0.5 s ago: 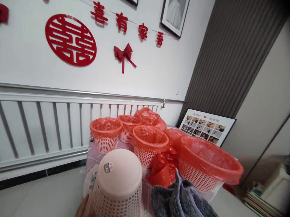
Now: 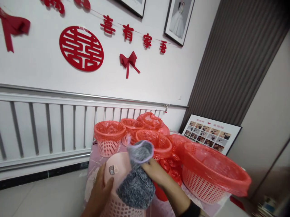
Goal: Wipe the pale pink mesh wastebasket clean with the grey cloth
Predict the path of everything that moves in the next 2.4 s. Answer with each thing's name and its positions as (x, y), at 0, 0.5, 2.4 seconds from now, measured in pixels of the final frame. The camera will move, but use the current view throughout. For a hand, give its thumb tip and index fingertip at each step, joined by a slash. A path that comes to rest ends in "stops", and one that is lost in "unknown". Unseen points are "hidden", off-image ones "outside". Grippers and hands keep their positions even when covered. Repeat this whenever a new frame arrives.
grey cloth: (137, 180) (132, 177) (114, 160)
right hand: (138, 159)/(137, 148) (130, 194)/(124, 166) (112, 154)/(112, 152)

